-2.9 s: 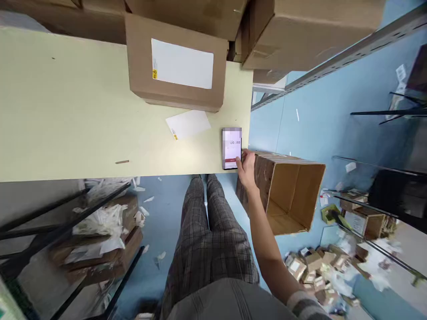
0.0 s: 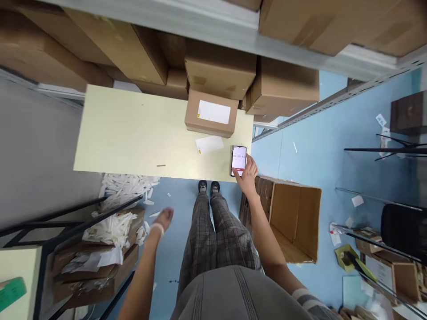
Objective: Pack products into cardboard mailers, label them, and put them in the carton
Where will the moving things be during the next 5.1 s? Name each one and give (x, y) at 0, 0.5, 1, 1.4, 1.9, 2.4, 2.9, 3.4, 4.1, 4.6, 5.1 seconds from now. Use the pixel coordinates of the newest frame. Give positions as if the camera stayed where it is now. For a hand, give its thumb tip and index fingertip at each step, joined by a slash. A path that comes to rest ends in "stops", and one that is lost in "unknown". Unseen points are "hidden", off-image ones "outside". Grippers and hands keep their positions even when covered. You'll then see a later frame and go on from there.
sealed cardboard mailer with white label: (211, 114) (211, 114) (211, 114) (211, 114) (210, 112) (203, 108) (183, 108) (202, 237) outside outside outside
left hand: (173, 185)/(177, 184) (176, 167)/(160, 139) (168, 135)/(155, 107) (182, 107)/(175, 87) (194, 113)/(187, 101) (185, 113)/(180, 106) (156, 122)/(147, 110) (168, 275)/(147, 244) outside outside outside
right hand: (234, 169)/(247, 155) (246, 179)/(260, 153) (233, 151)/(248, 130) (230, 128)/(243, 117) (225, 124)/(236, 121) (221, 119)/(227, 119) (210, 127)/(229, 114) (241, 274)/(257, 238) outside outside outside

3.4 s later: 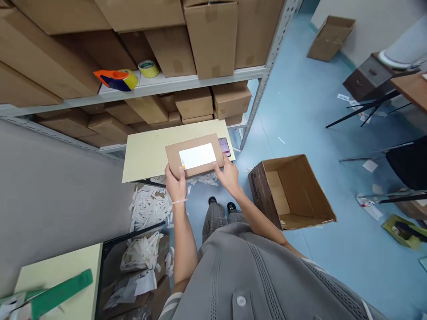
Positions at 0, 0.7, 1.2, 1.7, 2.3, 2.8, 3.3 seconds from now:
sealed cardboard mailer with white label: (195, 156) (215, 209) (244, 209) (336, 193) (327, 197) hidden hidden
left hand: (181, 167)/(170, 163) (196, 232)/(187, 219) (233, 235)/(219, 221) (325, 210)/(308, 193) (306, 190)/(296, 177) (232, 202)/(216, 189) (86, 308)/(59, 306)
right hand: (215, 161)/(222, 151) (237, 225)/(245, 209) (275, 225)/(278, 208) (375, 212)/(375, 204) (356, 187)/(353, 178) (295, 173)/(292, 159) (157, 219)/(150, 201)

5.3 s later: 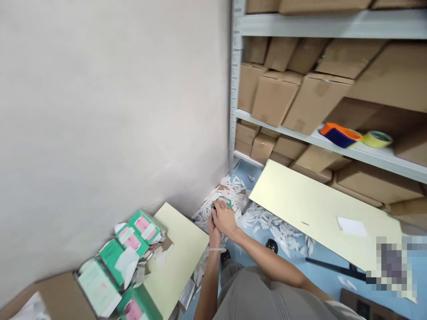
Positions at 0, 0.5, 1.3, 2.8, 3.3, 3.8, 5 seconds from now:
green product box: (222, 206) (318, 203) (335, 205) (341, 200) (333, 198) (327, 197) (327, 197)
pink bottle: hidden hidden hidden (352, 197) outside outside (422, 171)
left hand: (222, 216)/(219, 207) (321, 206)/(312, 200) (343, 208)/(332, 196) (338, 208)/(341, 194) (334, 203)/(337, 189) (376, 176)/(368, 167) (426, 171)/(407, 160)
right hand: (213, 210)/(212, 204) (324, 199)/(321, 194) (352, 209)/(353, 201) (350, 200)/(356, 194) outside outside outside/(423, 184)

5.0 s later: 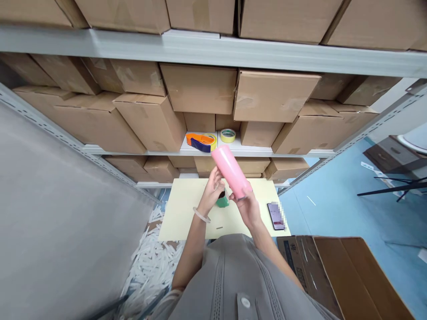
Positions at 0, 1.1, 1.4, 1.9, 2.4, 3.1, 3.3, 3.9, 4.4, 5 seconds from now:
green product box: (222, 199) (222, 199) (222, 196) (233, 196) (234, 197) (228, 200) (224, 197) (178, 187) (179, 185) (181, 183)
pink bottle: (231, 172) (243, 177) (259, 182) (246, 189) (242, 194) (229, 197) (225, 195) (175, 182) (175, 181) hidden
left hand: (223, 179)/(222, 165) (215, 194)/(208, 180) (223, 203)/(218, 187) (234, 204)/(233, 185) (236, 207)/(237, 192) (232, 205)/(225, 192) (228, 203)/(222, 192) (183, 184)/(173, 181) (184, 186)/(168, 184) (181, 275)/(153, 295)
right hand: (243, 187)/(237, 181) (250, 188)/(243, 187) (269, 193)/(263, 192) (256, 190)/(257, 187) (246, 198)/(245, 188) (236, 198)/(229, 194) (237, 197)/(233, 193) (243, 207)/(241, 204) (229, 206)/(227, 204) (212, 225)/(207, 222)

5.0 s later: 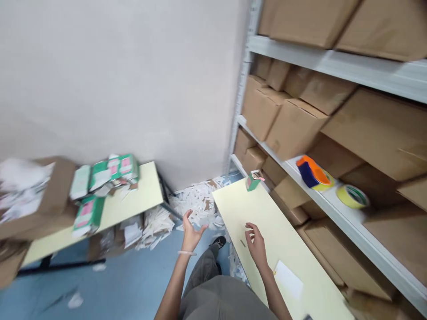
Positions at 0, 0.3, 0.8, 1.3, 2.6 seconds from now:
left hand: (207, 223)/(193, 210) (185, 252)/(163, 244) (127, 283)/(94, 287) outside outside
right hand: (248, 231)/(246, 225) (220, 243)/(219, 233) (193, 250)/(194, 239) (89, 295)/(95, 279) outside

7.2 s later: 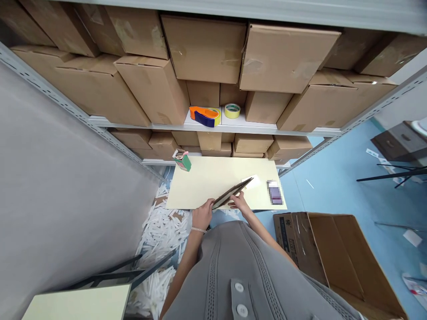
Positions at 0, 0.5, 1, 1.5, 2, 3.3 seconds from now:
unlabeled folding cardboard mailer: (230, 194) (223, 185) (224, 193) (223, 187) (218, 186) (222, 185)
left hand: (212, 205)/(214, 201) (209, 190)/(209, 184) (211, 196)/(202, 183) (212, 192)/(201, 183) (213, 189)/(201, 182) (211, 191)/(211, 183)
right hand: (231, 197)/(235, 191) (235, 195)/(235, 179) (241, 194)/(232, 183) (236, 178)/(225, 173) (237, 187)/(241, 176) (234, 195)/(231, 190)

